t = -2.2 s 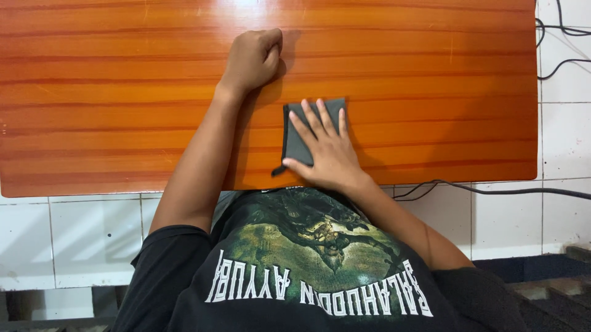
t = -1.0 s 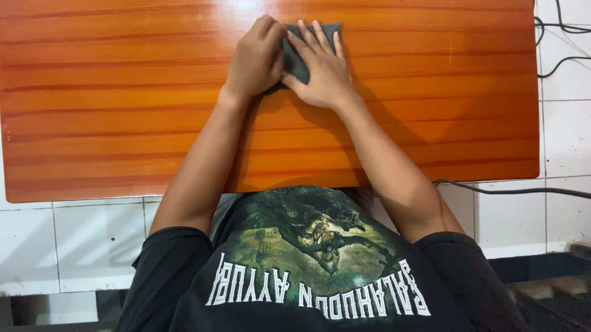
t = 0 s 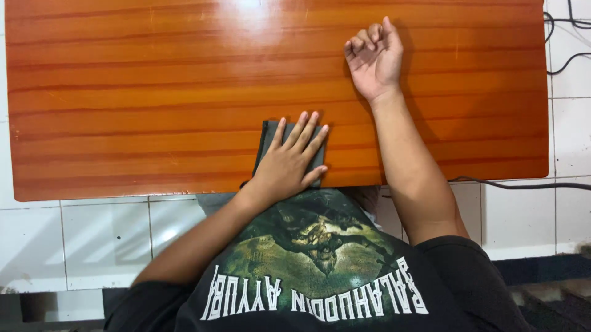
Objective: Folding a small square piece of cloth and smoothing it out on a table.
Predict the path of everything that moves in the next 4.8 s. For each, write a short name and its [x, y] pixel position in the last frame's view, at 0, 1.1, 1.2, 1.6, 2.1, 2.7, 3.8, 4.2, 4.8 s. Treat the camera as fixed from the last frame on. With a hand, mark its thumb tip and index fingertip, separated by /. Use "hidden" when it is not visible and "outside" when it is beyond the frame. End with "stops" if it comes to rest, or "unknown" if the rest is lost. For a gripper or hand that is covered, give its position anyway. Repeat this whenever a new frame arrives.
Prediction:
folded grey cloth with black trim: [292, 155] [262, 108] [262, 121] [247, 180] [229, 148] [236, 80] [249, 156] [258, 88] [255, 126]
left hand: [325, 168]/[325, 126] [296, 102]/[295, 61] [295, 118]/[297, 78] [279, 184]/[282, 149] [260, 144]/[254, 104] [265, 72]/[257, 35] [288, 152]/[271, 109] [299, 83]/[283, 39] [286, 127]/[280, 92]
right hand: [390, 18]/[378, 42] [363, 39]/[375, 76] [362, 39]/[372, 75] [359, 40]/[370, 75] [357, 36]/[368, 70] [363, 34]/[372, 70] [360, 30]/[368, 65] stops

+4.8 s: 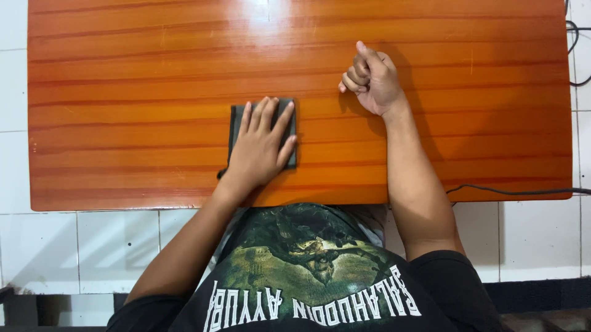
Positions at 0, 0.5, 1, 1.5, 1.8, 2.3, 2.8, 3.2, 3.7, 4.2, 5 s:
folded grey cloth with black trim: [263, 136] [266, 168] [276, 107] [277, 107] [289, 156] [301, 170] [304, 165] [304, 160] [298, 101] [281, 60] [263, 174]
left hand: [294, 138]/[288, 104] [301, 174]/[293, 135] [311, 114]/[305, 74] [313, 113]/[303, 74] [326, 166]/[315, 125] [339, 188]/[333, 145] [341, 175]/[334, 134] [340, 169]/[334, 130] [336, 104]/[325, 62] [312, 56]/[305, 21] [295, 181]/[290, 145]

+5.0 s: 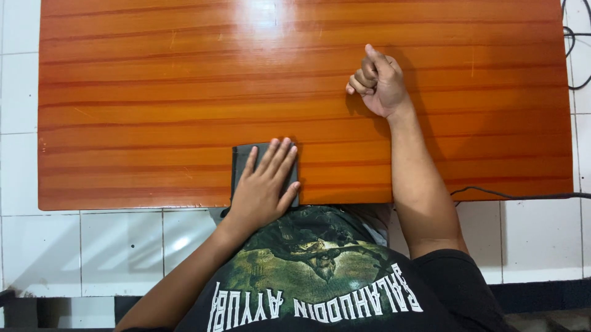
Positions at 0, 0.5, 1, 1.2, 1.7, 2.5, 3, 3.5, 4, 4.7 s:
folded grey cloth with black trim: [265, 176] [248, 104] [282, 93] [289, 118] [241, 170] [271, 88] [315, 134] [331, 177] [331, 89] [334, 85]
left hand: [297, 184]/[292, 148] [282, 103]/[272, 64] [316, 94]/[307, 56] [323, 122]/[315, 83] [274, 179]/[272, 142] [304, 86]/[294, 48] [353, 141]/[345, 98] [367, 197]/[371, 153] [367, 93]/[361, 51] [321, 50]/[330, 46]
right hand: [374, 45]/[382, 78] [375, 45]/[383, 78] [376, 46]/[383, 78] [375, 46]/[382, 78] [376, 45]/[384, 78] [375, 44]/[383, 77] [371, 48]/[382, 81] [378, 45]/[384, 80] [448, 30]/[405, 73] [424, 28]/[394, 71]

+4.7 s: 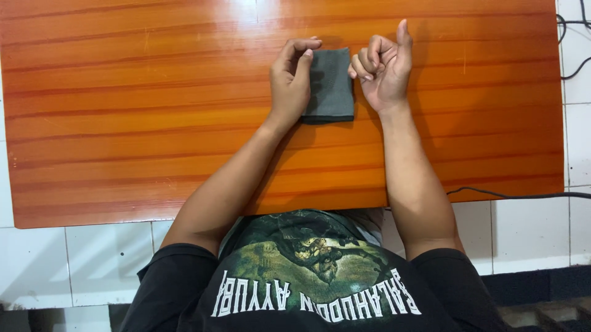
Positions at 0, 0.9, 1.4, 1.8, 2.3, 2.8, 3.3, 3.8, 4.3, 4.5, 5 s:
folded grey cloth with black trim: [322, 85] [320, 80] [325, 81] [336, 87] [333, 86] [337, 86] [341, 139] [360, 178] [352, 142] [352, 137] [351, 131]
left hand: [308, 49]/[318, 46] [291, 37]/[304, 39] [287, 39]/[308, 36] [301, 45]/[331, 50] [280, 33]/[291, 41] [283, 35]/[294, 45] [287, 35]/[297, 47] [289, 36]/[298, 48] [292, 37]/[299, 50] [294, 39]/[300, 52] [297, 40]/[304, 53]
right hand: [412, 27]/[382, 71] [388, 37]/[372, 71] [331, 61]/[353, 81] [311, 78]/[321, 80] [313, 77]/[320, 62] [311, 81]/[316, 48] [311, 143]/[314, 105] [329, 188]/[333, 149] [318, 143]/[329, 104] [317, 139]/[327, 99] [318, 135]/[327, 95]

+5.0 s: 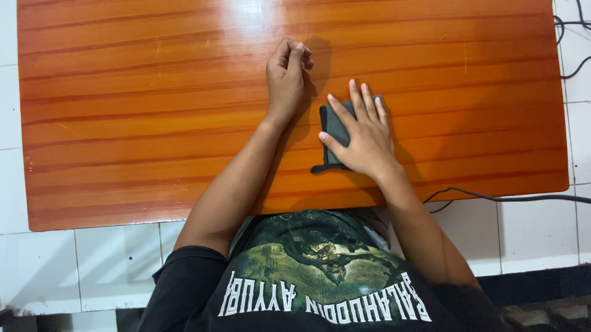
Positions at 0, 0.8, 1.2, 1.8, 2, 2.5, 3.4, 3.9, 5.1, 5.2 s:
folded grey cloth with black trim: [355, 133] [360, 87] [361, 89] [360, 88] [361, 89] [360, 88] [360, 119] [361, 169] [356, 111] [354, 119]
right hand: [322, 137]/[330, 97] [326, 86]/[338, 49] [334, 87]/[343, 58] [334, 86]/[342, 57] [334, 87]/[342, 58] [334, 87]/[342, 59] [333, 118]/[344, 83] [334, 173]/[340, 137] [327, 110]/[331, 78] [326, 119]/[330, 85]

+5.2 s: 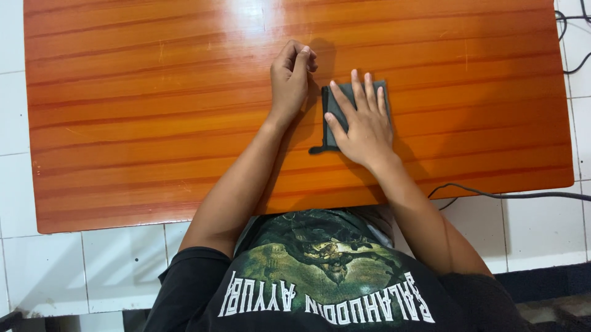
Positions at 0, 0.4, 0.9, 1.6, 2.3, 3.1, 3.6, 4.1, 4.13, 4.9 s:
folded grey cloth with black trim: [356, 116] [356, 163] [354, 145] [359, 121] [378, 155] [370, 104] [374, 118] [385, 160] [385, 162] [377, 129]
right hand: [328, 117]/[332, 83] [329, 169]/[329, 136] [326, 152]/[324, 118] [330, 124]/[334, 91] [355, 158]/[360, 125] [344, 98]/[354, 68] [347, 118]/[357, 83] [358, 173]/[360, 136] [358, 174]/[360, 137] [346, 128]/[362, 91]

